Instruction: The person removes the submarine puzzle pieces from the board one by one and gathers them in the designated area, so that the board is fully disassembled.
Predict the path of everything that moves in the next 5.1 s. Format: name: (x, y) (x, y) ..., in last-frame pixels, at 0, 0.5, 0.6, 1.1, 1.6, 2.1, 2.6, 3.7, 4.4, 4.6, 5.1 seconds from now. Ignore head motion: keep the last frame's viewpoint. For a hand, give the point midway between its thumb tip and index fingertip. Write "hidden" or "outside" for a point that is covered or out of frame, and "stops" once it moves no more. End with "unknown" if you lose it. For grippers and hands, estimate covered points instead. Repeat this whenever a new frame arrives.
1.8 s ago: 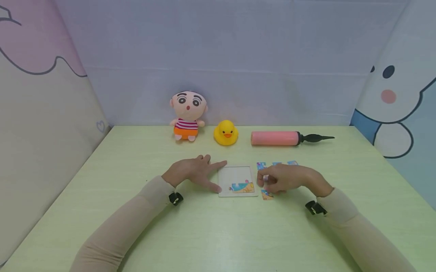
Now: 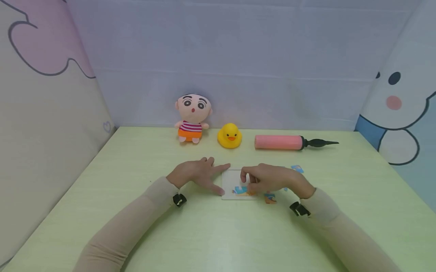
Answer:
blue puzzle piece: (240, 190) (240, 190) (240, 190) (240, 190) (240, 190) (240, 189) (239, 189) (254, 187) (280, 193) (284, 195) (287, 197)
right hand: (245, 187) (243, 192) (243, 193) (243, 193) (243, 193) (243, 192) (242, 188) (252, 186) (275, 189) (279, 191) (281, 193)

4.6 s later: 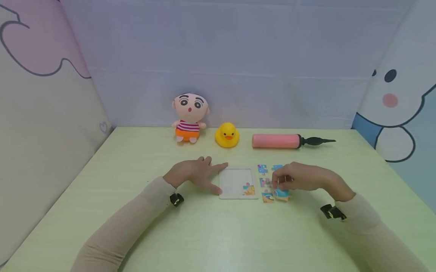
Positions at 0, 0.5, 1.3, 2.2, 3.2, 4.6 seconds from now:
right hand: (277, 190) (279, 192) (278, 192) (282, 195) (270, 191) (245, 188)

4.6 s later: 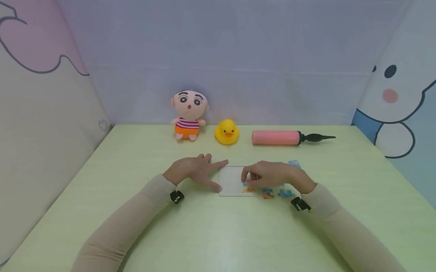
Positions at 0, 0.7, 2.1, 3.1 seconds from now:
orange corner puzzle piece: (249, 187) (248, 187) (249, 187) (279, 185)
right hand: (245, 185) (245, 187) (247, 183) (278, 181)

